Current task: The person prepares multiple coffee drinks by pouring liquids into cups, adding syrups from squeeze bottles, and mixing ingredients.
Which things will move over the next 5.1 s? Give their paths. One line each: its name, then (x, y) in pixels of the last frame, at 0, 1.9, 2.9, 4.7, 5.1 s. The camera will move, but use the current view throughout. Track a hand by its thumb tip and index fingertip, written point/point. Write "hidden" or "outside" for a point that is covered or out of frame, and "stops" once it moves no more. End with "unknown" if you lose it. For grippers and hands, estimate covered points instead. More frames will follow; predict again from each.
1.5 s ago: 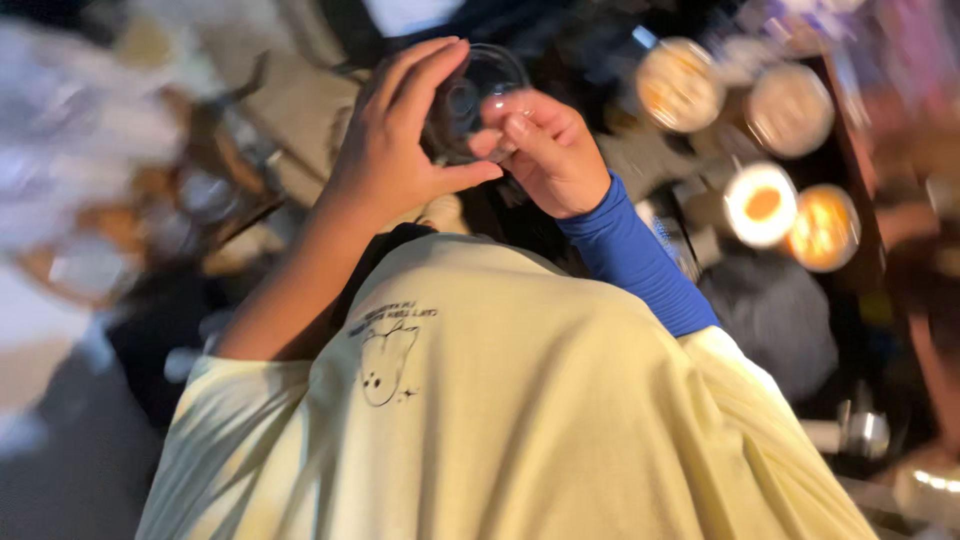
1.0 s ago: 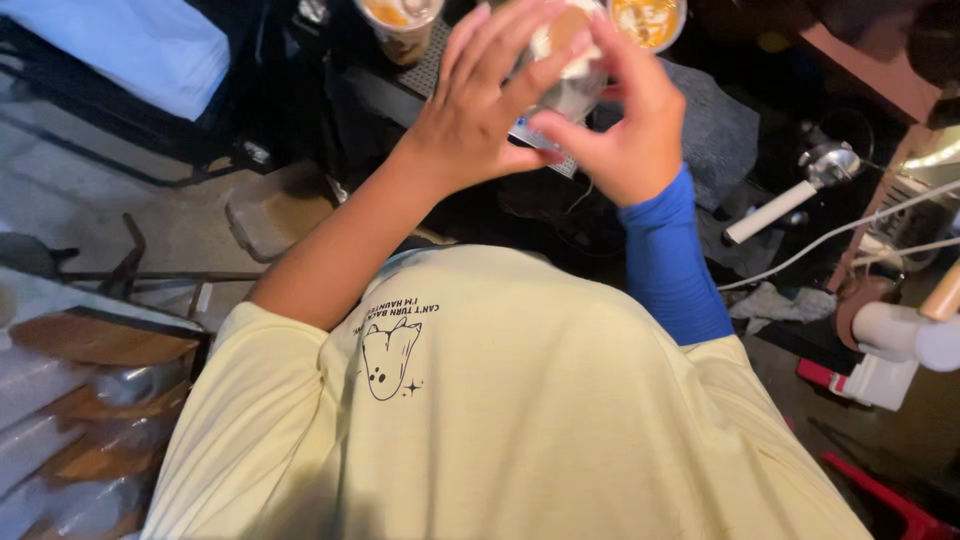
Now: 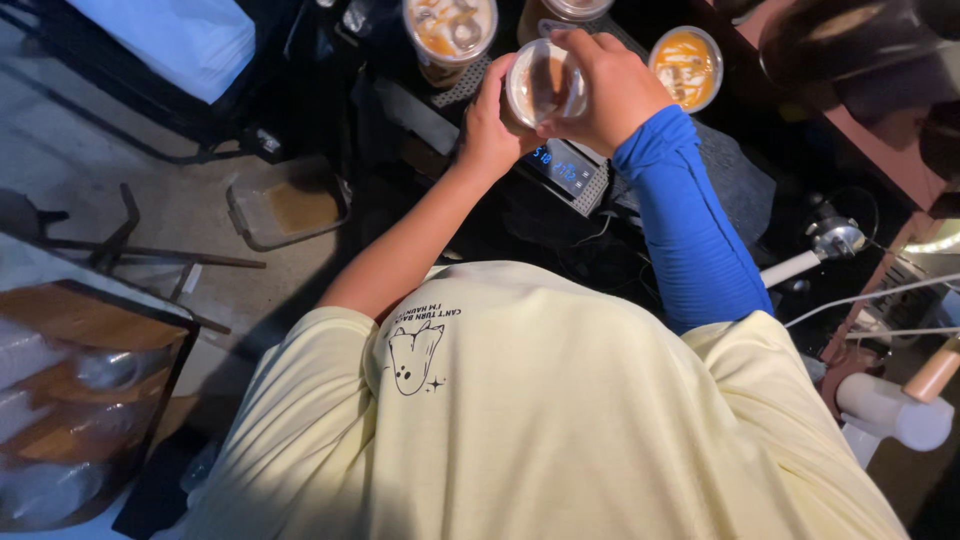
clear plastic cup lid: (545, 84) hidden (519, 88) stops
cup of coffee with cocoa-dusted white foam: (542, 89) hidden (519, 90) stops
clear plastic cup lid: hidden hidden (44, 499) (708, 68) (689, 64)
left hand: (559, 128)/(518, 58) (38, 367)/(28, 371) (76, 489)/outside (592, 19)/outside (633, 59)/(628, 24)
right hand: (545, 133)/(559, 30) (147, 303)/(24, 253) (113, 392)/(20, 344) (674, 119)/(751, 18) (643, 106)/(704, 11)

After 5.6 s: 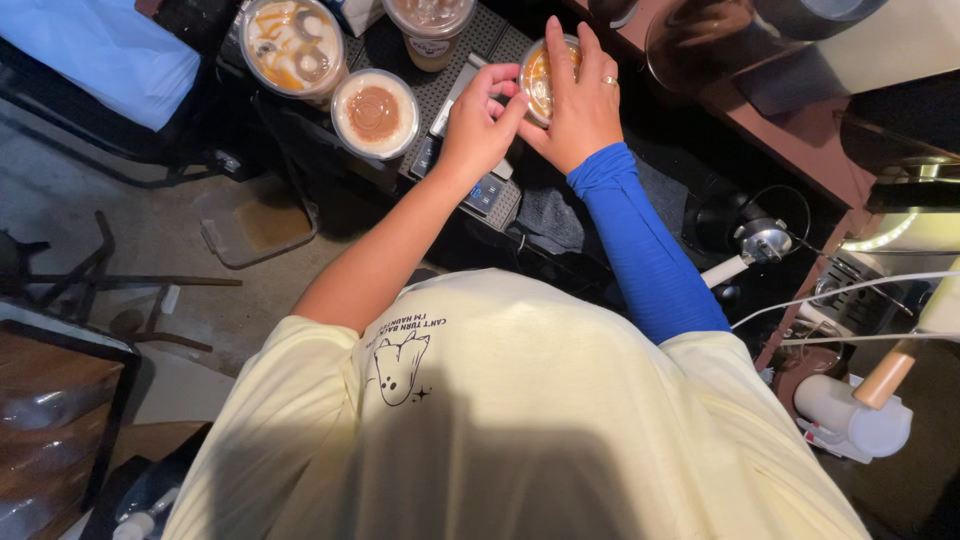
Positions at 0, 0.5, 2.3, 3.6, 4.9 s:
clear plastic cup lid: (546, 79) (543, 84) hidden (719, 162) hidden
cup of iced coffee with orange caramel topping: (545, 83) (541, 87) (634, 151) (718, 166) hidden
left hand: (525, 100)/(515, 72) (520, 70)/(514, 51) (406, 162)/(423, 71) (416, 198)/(405, 153) outside
right hand: (515, 117)/(554, 24) (519, 129)/(553, 25) (617, 164)/(650, 161) (663, 156)/(766, 133) unknown

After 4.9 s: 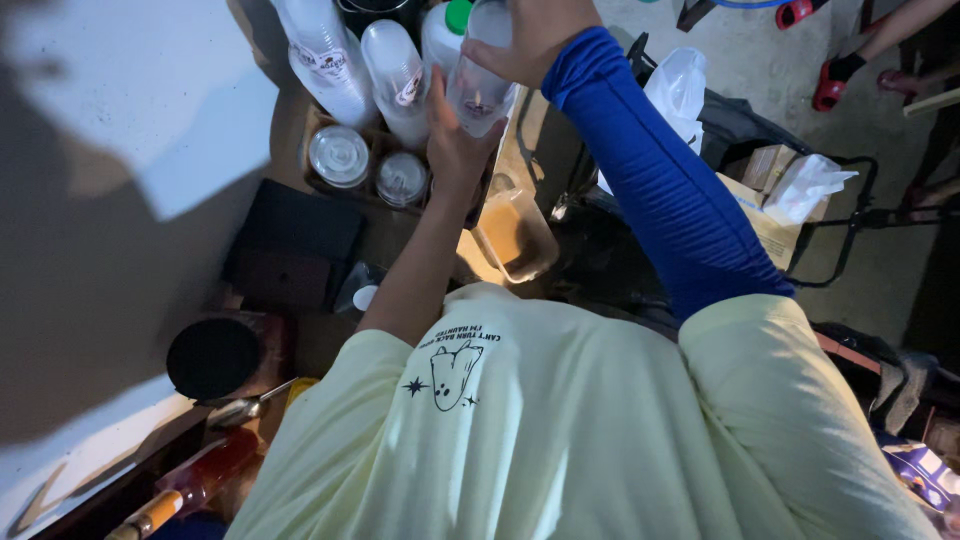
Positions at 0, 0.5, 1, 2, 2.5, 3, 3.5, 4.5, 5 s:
clear plastic cup with logo: (483, 72) (533, 65) (805, 333) (509, 135) (421, 175) (197, 396) (338, 371) (352, 349) (352, 349)
black jar lid: (210, 357) (210, 357) (210, 357) (210, 357) (210, 357) (210, 357) (210, 357) (204, 362) (205, 384)
left hand: (504, 126)/(437, 70) (555, 111)/(510, 35) (792, 370)/(836, 264) (528, 202)/(442, 96) (414, 166)/(425, 195) (224, 397)/(177, 412) (365, 368)/(311, 378) (282, 357)/(204, 387) (279, 360)/(223, 377)

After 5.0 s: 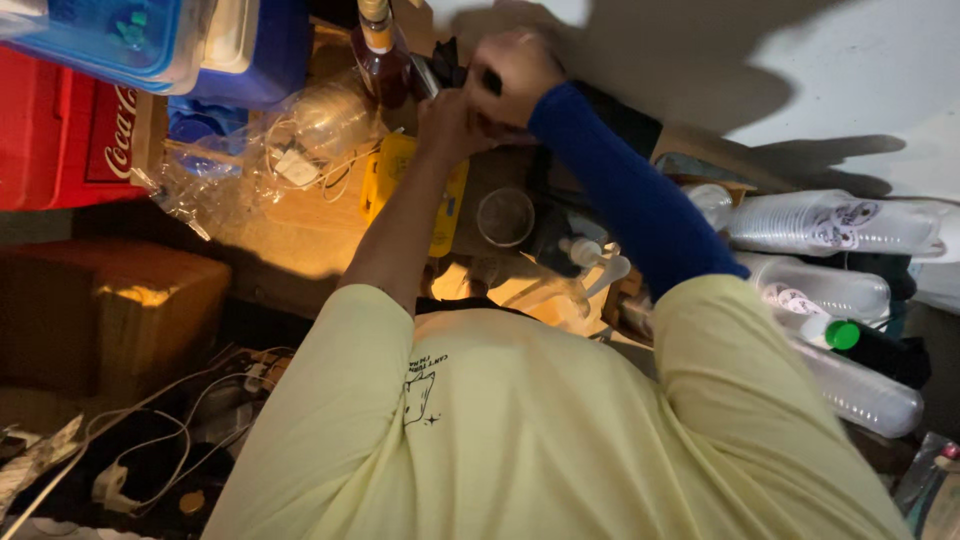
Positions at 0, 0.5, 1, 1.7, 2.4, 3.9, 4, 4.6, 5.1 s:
clear plastic cup with logo: (506, 218) (506, 218) (506, 218) (492, 203) (430, 174) (454, 99) (460, 96) (492, 92) (450, 84)
black jar lid: (495, 78) (509, 76) (625, 114) (591, 143) (581, 163) stops
long dark spoon: hidden hidden hidden hidden (548, 96) (584, 100) (592, 96) (532, 121) (569, 77)
left hand: (495, 143)/(480, 84) (495, 149)/(471, 73) (458, 207)/(448, 131) (504, 235)/(487, 176) (449, 210)/(414, 150) (471, 143)/(443, 62) (475, 139)/(449, 58) (499, 139)/(485, 50) (466, 124)/(440, 56)
right hand: (476, 104)/(485, 57) (490, 117)/(519, 27) (590, 148)/(646, 75) (579, 153)/(612, 111) (565, 90)/(570, 88) (646, 109)/(636, 115) (656, 107)/(649, 113) (556, 122)/(547, 110) (641, 78)/(631, 78)

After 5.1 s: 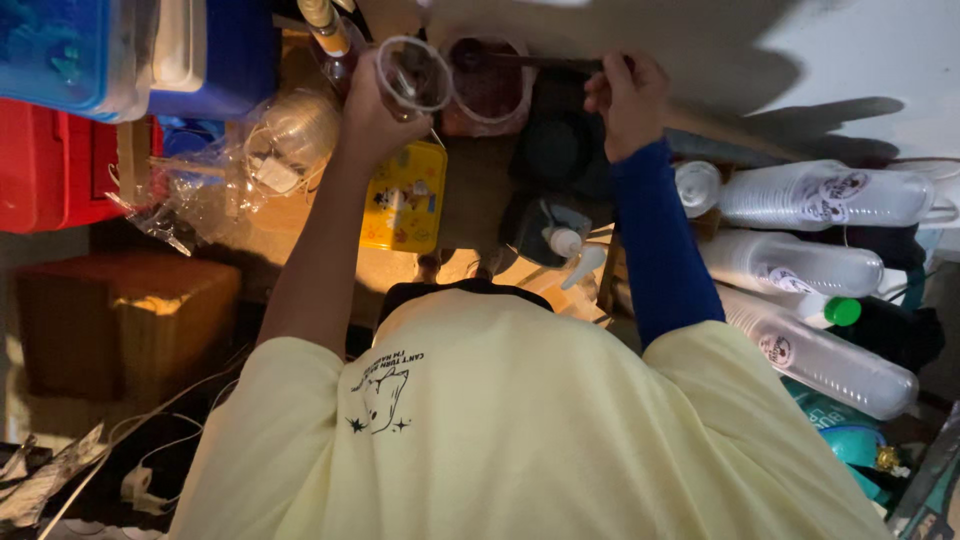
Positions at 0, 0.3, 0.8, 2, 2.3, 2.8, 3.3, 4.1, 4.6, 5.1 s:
clear plastic cup with logo: (413, 78) (396, 90) (391, 89) (444, 77) (430, 80) (403, 89) (399, 83) (450, 85) (412, 66) (375, 73)
long dark spoon: (533, 62) (513, 90) (529, 98) (481, 107) (512, 71) (510, 98) (547, 94) (495, 124) (547, 41) (491, 81)
left hand: (431, 120)/(396, 51) (415, 133)/(374, 65) (411, 131)/(365, 61) (466, 130)/(429, 33) (446, 126)/(413, 39) (419, 130)/(380, 57) (416, 129)/(375, 53) (472, 131)/(428, 31) (435, 105)/(395, 29) (409, 111)/(360, 34)
right hand: (606, 57)/(597, 58) (536, 81)/(531, 76) (580, 86)/(567, 92) (509, 121)/(497, 106) (595, 56)/(583, 60) (526, 86)/(521, 86) (604, 91)/(587, 96) (536, 131)/(525, 120) (654, 44)/(635, 46) (505, 67)/(505, 68)

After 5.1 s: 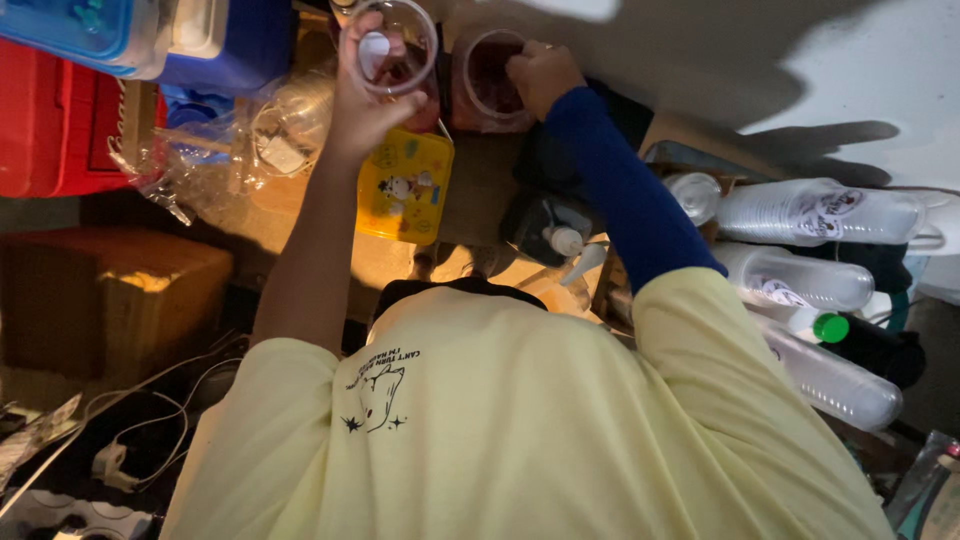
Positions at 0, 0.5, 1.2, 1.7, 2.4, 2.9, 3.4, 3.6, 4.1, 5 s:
clear plastic cup with logo: (393, 57) (484, 174) (492, 199) (492, 199) (492, 199) (491, 200) (423, 226) (295, 307) outside outside
black jar lid: (549, 159) (563, 140) (513, 71) (482, 57) (475, 58) (473, 84) (472, 108) hidden hidden hidden
left hand: (423, 98)/(381, 18) (486, 210)/(475, 145) (451, 198)/(444, 135) (475, 135)/(455, 21) (437, 201)/(435, 118) (497, 239)/(480, 177) (448, 257)/(400, 209) (332, 322)/(264, 297) outside outside
right hand: (519, 65)/(519, 66) (532, 174)/(568, 96) (509, 126)/(563, 48) (497, 129)/(492, 24) (478, 106)/(516, 14) (478, 106)/(517, 9) (470, 88)/(492, 14) (466, 134)/(478, 75) (214, 499)/(155, 483) outside

